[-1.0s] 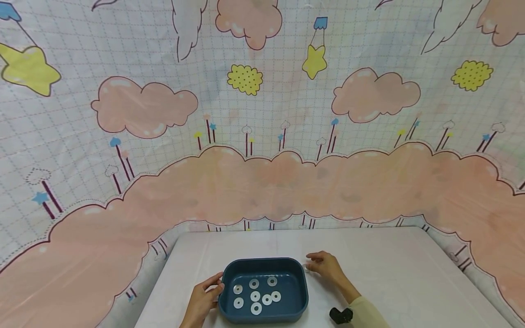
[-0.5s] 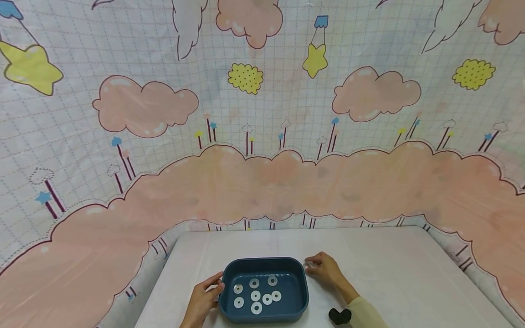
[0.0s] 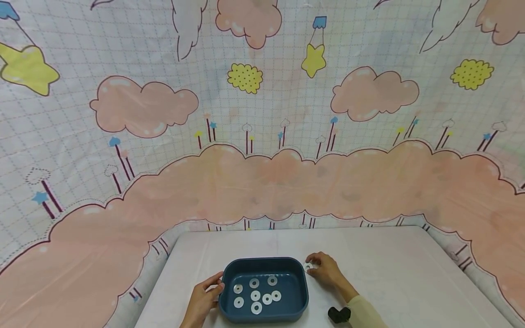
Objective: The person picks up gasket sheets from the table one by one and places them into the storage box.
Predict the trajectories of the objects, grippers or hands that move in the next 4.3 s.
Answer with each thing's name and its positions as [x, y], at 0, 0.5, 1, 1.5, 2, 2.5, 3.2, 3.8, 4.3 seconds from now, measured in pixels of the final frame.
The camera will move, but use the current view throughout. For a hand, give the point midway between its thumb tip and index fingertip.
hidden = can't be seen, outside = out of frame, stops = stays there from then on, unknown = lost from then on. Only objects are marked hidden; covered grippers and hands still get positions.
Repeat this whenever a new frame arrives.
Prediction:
round silver metal gasket: [308, 266] [310, 267] [314, 257] [317, 252] [311, 252] [305, 256] [296, 265] [294, 270] [285, 281]
right hand: [301, 267] [306, 263] [310, 253] [312, 248] [306, 248] [300, 253] [292, 261] [290, 266] [289, 264]

